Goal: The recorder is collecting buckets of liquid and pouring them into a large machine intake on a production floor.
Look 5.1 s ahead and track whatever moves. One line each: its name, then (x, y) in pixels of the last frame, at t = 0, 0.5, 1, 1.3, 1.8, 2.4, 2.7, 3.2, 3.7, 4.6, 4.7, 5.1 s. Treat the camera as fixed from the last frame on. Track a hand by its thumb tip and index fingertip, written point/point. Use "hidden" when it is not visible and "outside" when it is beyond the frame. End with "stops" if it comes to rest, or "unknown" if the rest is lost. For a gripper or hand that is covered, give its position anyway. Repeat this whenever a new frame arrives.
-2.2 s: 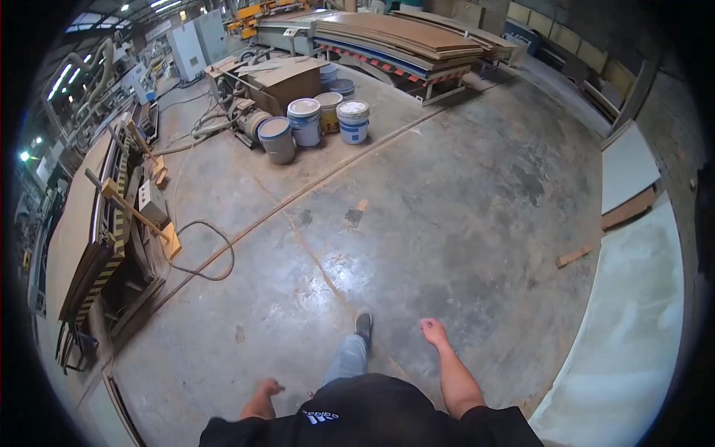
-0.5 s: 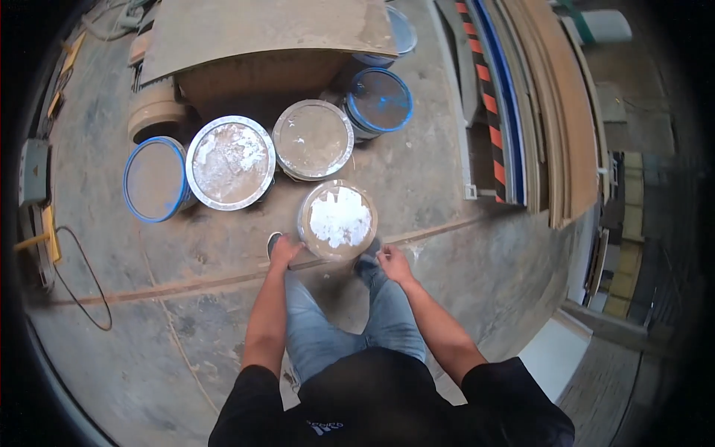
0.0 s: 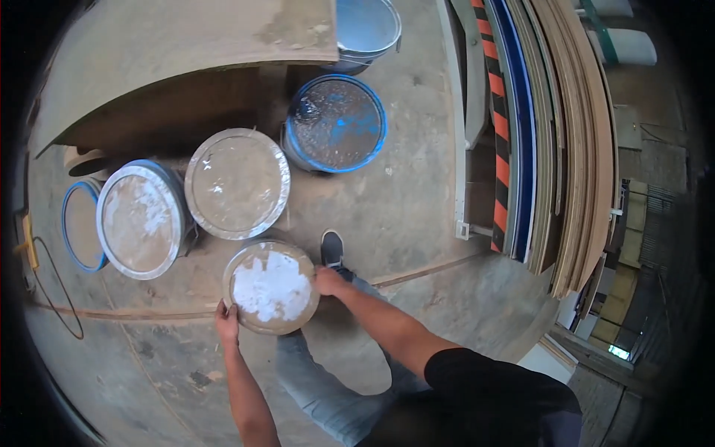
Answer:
white metal pail with green band and rusty interior: (328, 130) (328, 130) (328, 130) (328, 130) (328, 130) (328, 130) (328, 130) (328, 130) (328, 130) (328, 130) (339, 124) (339, 117)
dusty white bucket lid: (270, 287) (270, 287) outside outside outside outside outside outside hidden hidden hidden hidden
dirty blue bucket lid: (336, 123) (336, 123) (336, 123) (336, 123) (336, 123) (361, 127) (358, 171) (253, 20) outside stops
left hand: (235, 307)/(230, 298) (234, 310)/(222, 300) (176, 371)/(147, 366) (275, 355)/(261, 355) (324, 163)/(303, 170) (338, 134)/(316, 140) (315, 236)/(271, 234) outside/(131, 24) (333, 192)/(333, 194) (372, 166)/(350, 170) (389, 158)/(367, 156) (335, 258)/(334, 242)
right hand: (310, 280)/(315, 273) (313, 285)/(321, 272) outside outside (397, 81)/(399, 81) (409, 109)/(408, 116) (450, 126)/(442, 134) outside (453, 173)/(448, 166) (335, 187)/(328, 169) (337, 175)/(329, 156) (347, 111)/(361, 114)

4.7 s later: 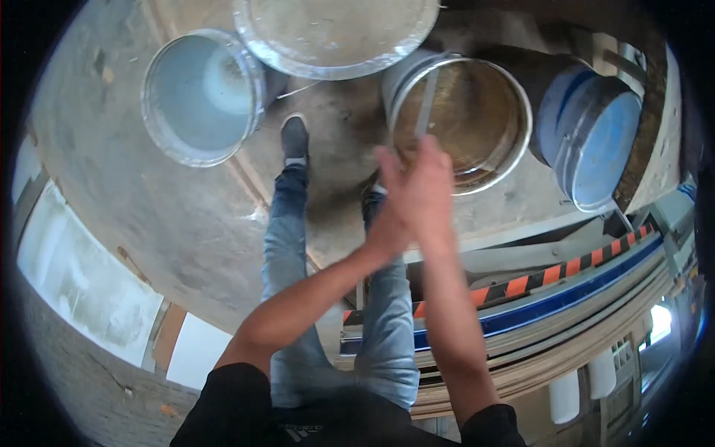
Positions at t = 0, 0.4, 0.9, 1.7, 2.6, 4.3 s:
white plastic bucket with blue label: (206, 96) (206, 96) (200, 102) (130, 119) (166, 302) (44, 207)
white metal pail with green band and rusty interior: (458, 123) (464, 122) (469, 122) (459, 121) (455, 124) (116, 4)
left hand: (430, 221)/(427, 186) (271, 165)/(293, 154) (208, 178)/(232, 155) (140, 129)/(153, 151) (173, 330)/(186, 328) (56, 210)/(63, 208)
right hand: (391, 155)/(421, 134) (499, 162)/(494, 182) (505, 151)/(496, 170) (485, 148)/(478, 171) (492, 164)/(484, 177) unknown

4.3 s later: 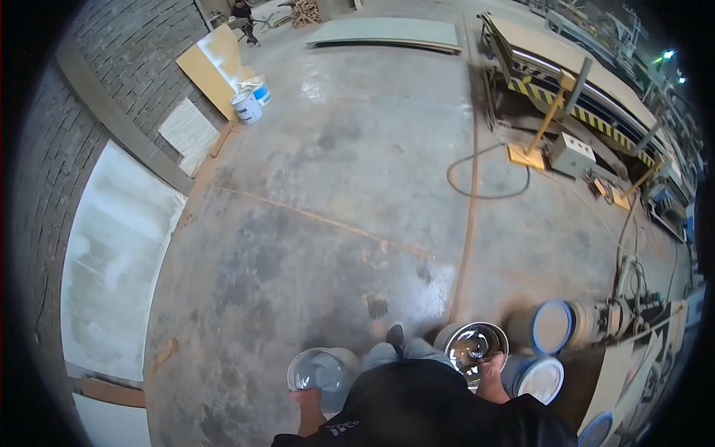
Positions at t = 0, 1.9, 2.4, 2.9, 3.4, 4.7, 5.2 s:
white plastic bucket with blue label: (322, 378) (386, 43) (393, 19) (403, 8) outside outside outside
white metal pail with green band and rusty interior: (473, 352) (446, 49) (440, 30) (450, 27) (452, 12) (465, 5) (473, 11)
left hand: (312, 381)/(305, 378) (368, 42)/(374, 45) (381, 19)/(387, 21) (389, 6)/(394, 10) outside/(403, 0) outside outside
right hand: (499, 349)/(494, 346) (449, 49)/(448, 51) (446, 29)/(449, 30) (457, 26)/(455, 27) (459, 11)/(457, 11) (466, 4)/(468, 5) (473, 10)/(472, 11)

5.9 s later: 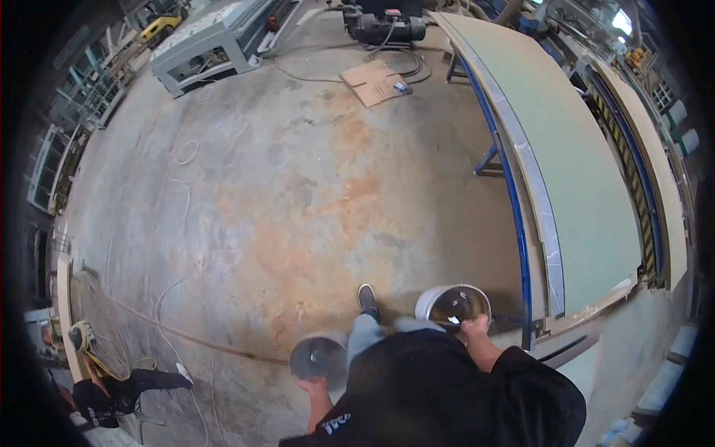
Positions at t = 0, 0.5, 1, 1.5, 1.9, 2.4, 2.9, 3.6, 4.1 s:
white plastic bucket with blue label: (320, 362) (280, 235) (279, 155) (290, 101) (305, 72) (321, 56) (327, 51) (332, 54) (333, 55)
white metal pail with green band and rusty interior: (455, 310) (419, 228) (401, 158) (384, 108) (385, 82) (390, 76) (383, 57) (393, 47) (398, 26)
left hand: (293, 375)/(306, 374) (250, 224)/(263, 225) (257, 134)/(267, 138) (275, 81)/(280, 85) (291, 53)/(294, 59) (316, 38)/(318, 46) (326, 37)/(325, 42) (329, 40)/(329, 43) (351, 25)/(348, 32)
right hand: (482, 313)/(477, 310) (446, 233)/(441, 229) (417, 161)/(412, 158) (397, 112)/(393, 113) (397, 85)/(393, 85) (392, 77)/(390, 79) (384, 55)/(384, 54) (404, 45)/(401, 42) (401, 25)/(400, 27)

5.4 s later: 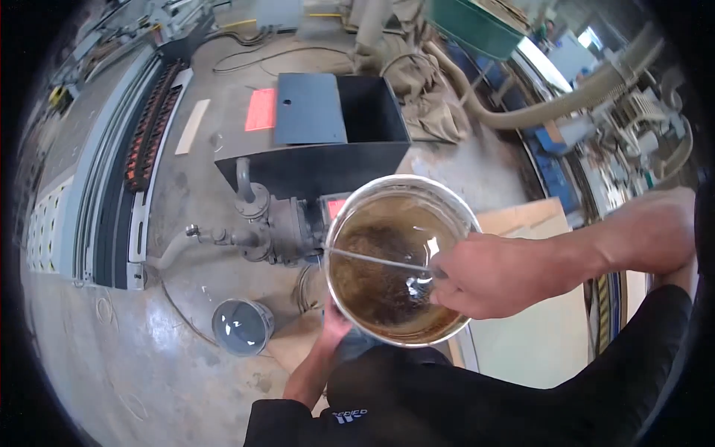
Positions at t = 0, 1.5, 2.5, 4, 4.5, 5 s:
white metal pail with green band and rusty interior: (402, 260) (392, 112) (398, 119) (400, 73) (387, 74) (241, 211)
left hand: (334, 286)/(355, 279) (354, 184)/(375, 174) (370, 167)/(387, 175) (377, 79)/(386, 107) (342, 147)/(352, 163) (285, 250)/(297, 239)
right hand: (445, 289)/(462, 285) (409, 99)/(412, 100) (406, 96)/(404, 99) (383, 82)/(387, 86) (396, 51)/(400, 52) (344, 39)/(335, 31)

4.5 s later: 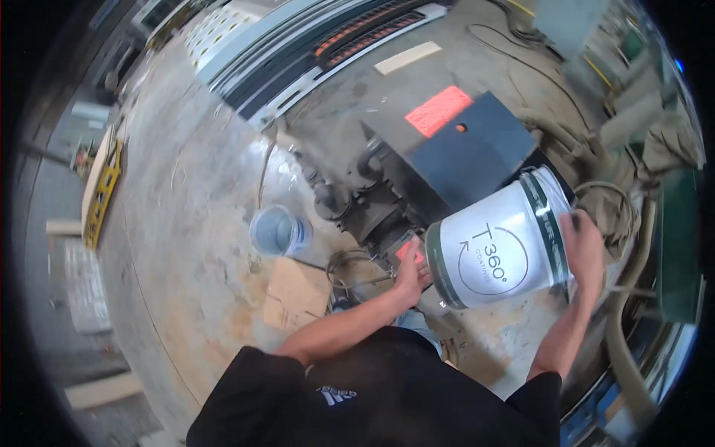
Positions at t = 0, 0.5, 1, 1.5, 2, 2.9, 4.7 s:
white plastic bucket with blue label: (279, 231) (279, 231) (279, 231) (279, 231) (279, 231) (279, 231) (252, 251)
white metal pail with green band and rusty interior: (499, 244) (288, 256) (233, 288) (261, 333) (270, 352) stops
left hand: (412, 239)/(422, 253) (300, 249)/(325, 248) (219, 313)/(213, 305) (224, 333)/(234, 339) (255, 349)/(261, 359) (267, 307)/(272, 309) (252, 269)/(253, 266)
right hand: (564, 217)/(570, 220) (230, 268)/(279, 222) (186, 309)/(193, 301) (267, 268)/(259, 256) (295, 254)/(285, 246) (309, 262)/(302, 253) (227, 258)/(231, 259)

